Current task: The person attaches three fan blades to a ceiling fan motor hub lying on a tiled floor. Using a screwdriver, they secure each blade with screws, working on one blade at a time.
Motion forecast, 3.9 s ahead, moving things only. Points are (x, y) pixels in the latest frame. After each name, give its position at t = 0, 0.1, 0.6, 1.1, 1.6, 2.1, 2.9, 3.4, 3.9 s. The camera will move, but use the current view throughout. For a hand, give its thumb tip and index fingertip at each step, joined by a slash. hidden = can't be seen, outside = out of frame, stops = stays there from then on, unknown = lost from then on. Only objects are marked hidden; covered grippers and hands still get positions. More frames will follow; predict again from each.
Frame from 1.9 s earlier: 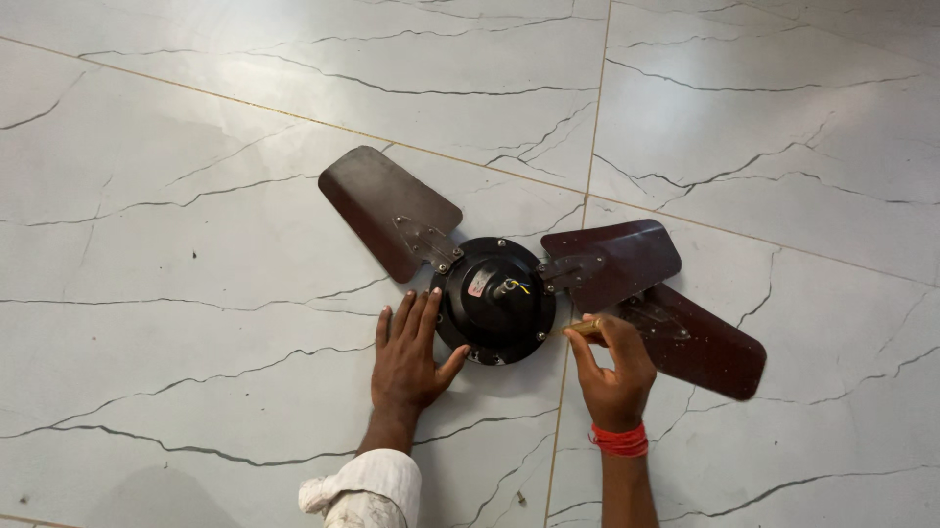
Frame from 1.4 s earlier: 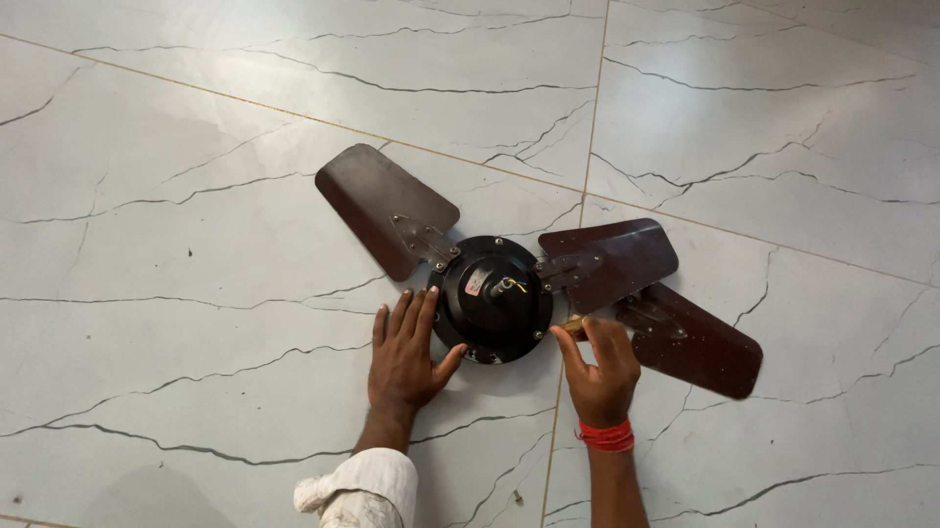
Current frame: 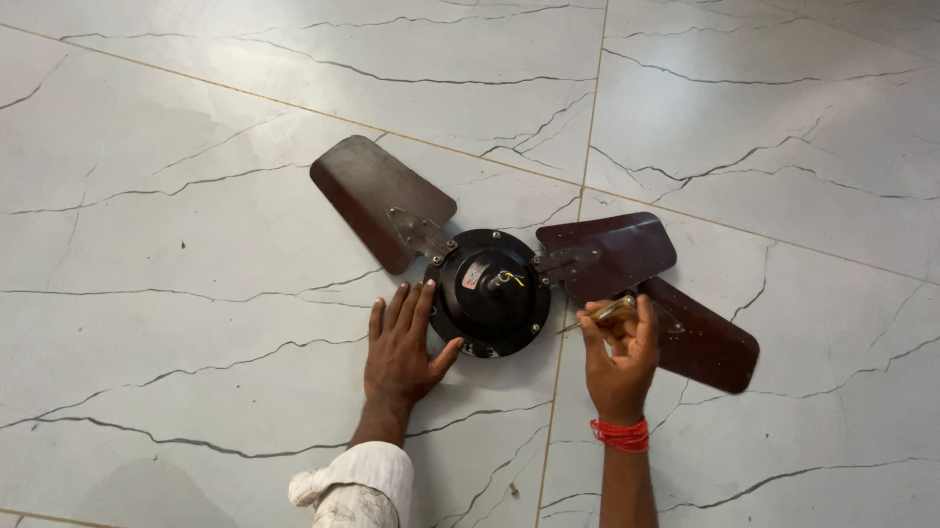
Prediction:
yellow-handled screwdriver: (602, 312) (597, 313) (586, 317) (587, 317) (581, 317) (576, 315) (565, 317) stops
right hand: (581, 321)/(628, 288) (579, 321)/(618, 290) (566, 320)/(612, 291) (569, 315)/(622, 294) (560, 317)/(608, 296) (563, 319)/(603, 287) (554, 325)/(586, 292) (553, 323)/(574, 297) (555, 324)/(574, 297)

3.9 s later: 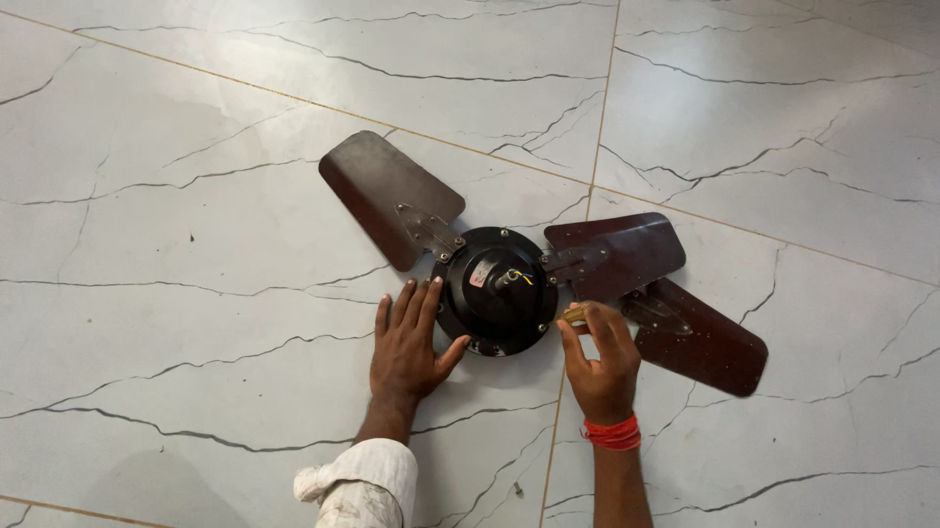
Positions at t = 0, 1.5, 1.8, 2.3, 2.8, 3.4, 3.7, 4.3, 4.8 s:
right hand: (562, 323)/(581, 296) (572, 323)/(576, 303) (563, 324)/(578, 305) (571, 322)/(579, 308) (577, 324)/(580, 305) (575, 323)/(586, 307) (577, 325)/(584, 309) (572, 322)/(584, 315) (585, 321)/(587, 314)

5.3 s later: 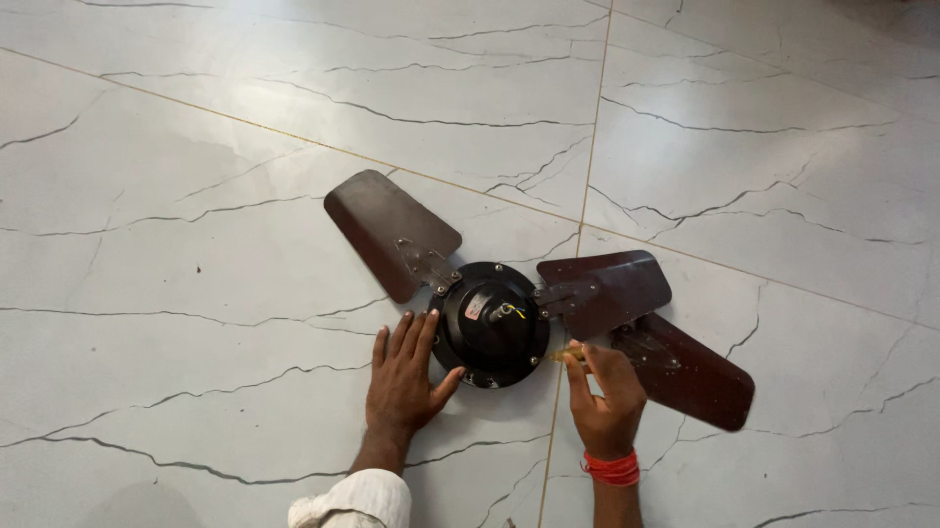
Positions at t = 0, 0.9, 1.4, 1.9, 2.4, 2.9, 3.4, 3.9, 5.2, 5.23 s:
yellow-handled screwdriver: (568, 352) (567, 351) (566, 353) (568, 352) (570, 354) (580, 356) (579, 349) (603, 359) (578, 411) (578, 412)
left hand: (463, 371)/(432, 311) (463, 370)/(432, 312) (462, 369)/(431, 310) (463, 370)/(432, 311) (463, 370)/(434, 311) (466, 373)/(433, 312) (478, 386)/(436, 313) (476, 393)/(432, 314) (470, 409)/(448, 349) (470, 407)/(448, 347)
right hand: (566, 353)/(577, 338) (562, 360)/(575, 330) (557, 361)/(575, 338) (567, 357)/(572, 337) (565, 359)/(578, 342) (574, 351)/(595, 343) (571, 352)/(590, 334) (609, 359)/(618, 351) (579, 426)/(577, 406) (576, 426)/(576, 406)

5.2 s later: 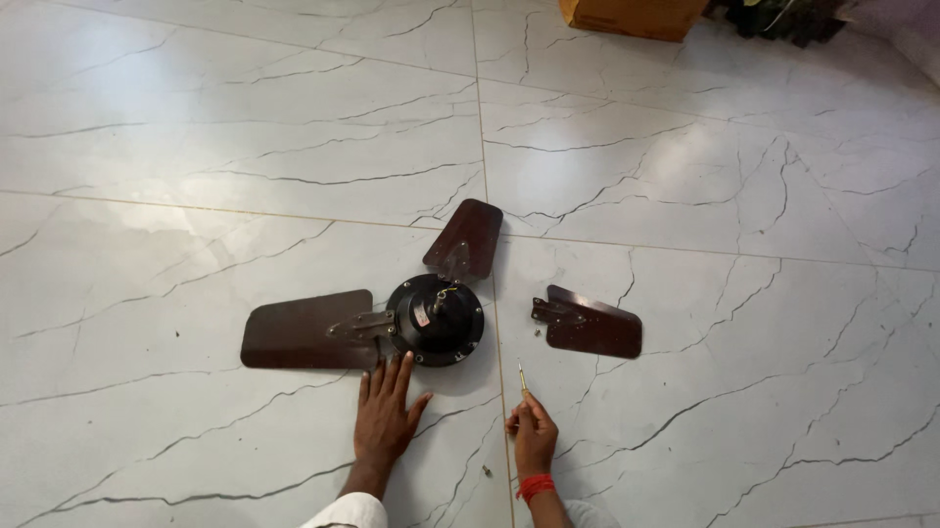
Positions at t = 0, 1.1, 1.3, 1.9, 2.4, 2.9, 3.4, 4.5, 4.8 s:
yellow-handled screwdriver: (524, 392) (509, 384) (508, 384) (502, 375) (501, 382) (498, 382) (500, 383) stops
left hand: (434, 393)/(408, 347) (419, 394)/(396, 349) (417, 403)/(396, 353) (419, 406)/(398, 357) (420, 402)/(399, 355) (419, 402)/(398, 350) (406, 372)/(396, 334) (401, 300)/(384, 310) (389, 304)/(379, 321)
right hand: (525, 402)/(522, 389) (498, 404)/(512, 390) stops

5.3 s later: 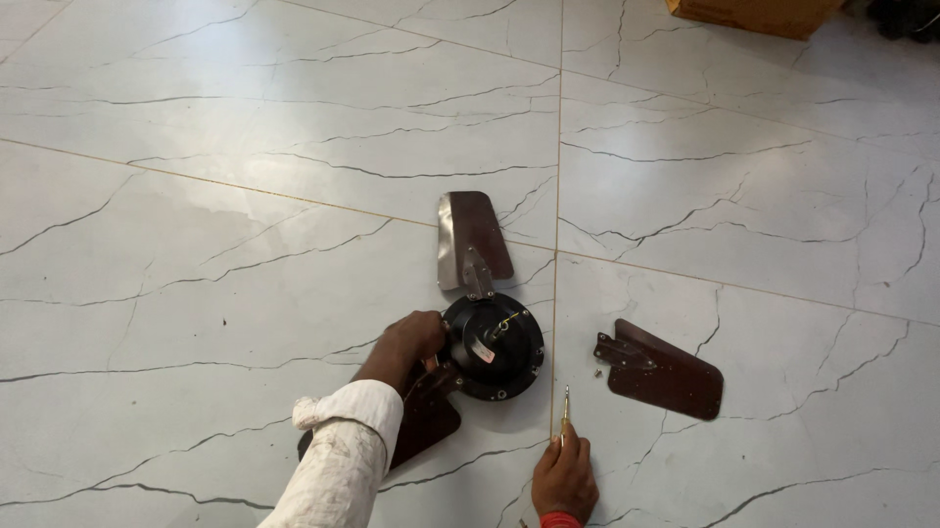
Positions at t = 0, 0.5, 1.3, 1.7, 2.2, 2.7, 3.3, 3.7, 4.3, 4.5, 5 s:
yellow-handled screwdriver: (566, 419) (567, 421) (563, 420) (528, 423) (508, 424) (500, 426) (510, 435) stops
small metal screw: (598, 373) (598, 373) (598, 373) (598, 373) (598, 373) (598, 373) (598, 373) (598, 373) (607, 364) (612, 373) (609, 348)
left hand: (435, 337)/(436, 350) (446, 329)/(438, 349) (455, 350)/(405, 301) (459, 350)/(404, 299) (456, 348)/(399, 299) (456, 348)/(398, 298) (455, 348)/(398, 298) (456, 346)/(398, 297) (452, 353)/(396, 301) stops
right hand: (555, 439)/(566, 424) (557, 441)/(568, 425) (553, 441)/(566, 426) (517, 444)/(531, 439) (509, 447)/(526, 430) (520, 449)/(529, 441) (516, 454)/(526, 447) (544, 432)/(553, 429) (605, 370)/(604, 363) (606, 367)/(607, 366) (611, 351)/(611, 350)

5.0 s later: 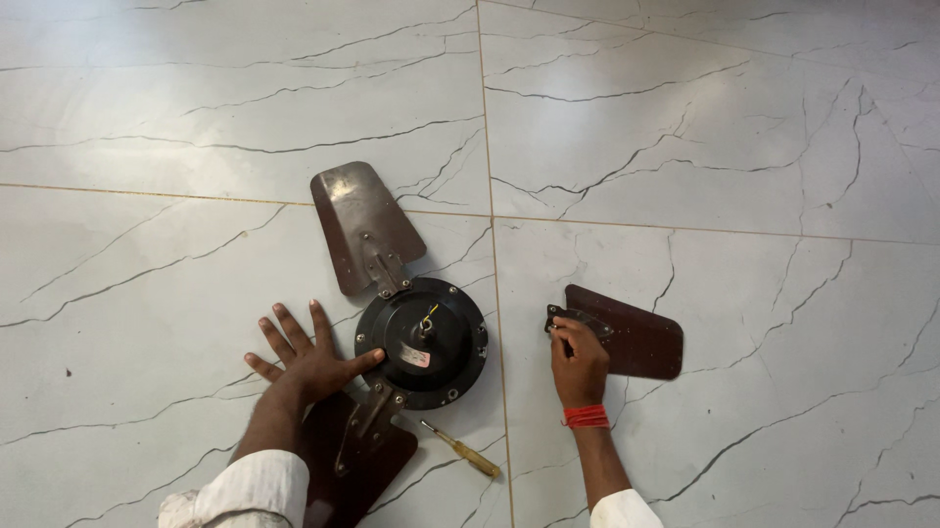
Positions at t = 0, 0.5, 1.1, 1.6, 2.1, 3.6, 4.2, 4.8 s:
brown fan blade: (621, 334) (621, 334) (623, 334) (611, 346) (561, 370) stops
small metal screw: (554, 327) (552, 329) hidden hidden hidden (482, 362) stops
right hand: (555, 331)/(556, 331) (552, 333)/(559, 335) (549, 336)/(558, 308) (547, 345)/(555, 323) (498, 368)/(508, 349) (482, 370)/(494, 357) (478, 367)/(485, 355) (485, 375)/(493, 358)

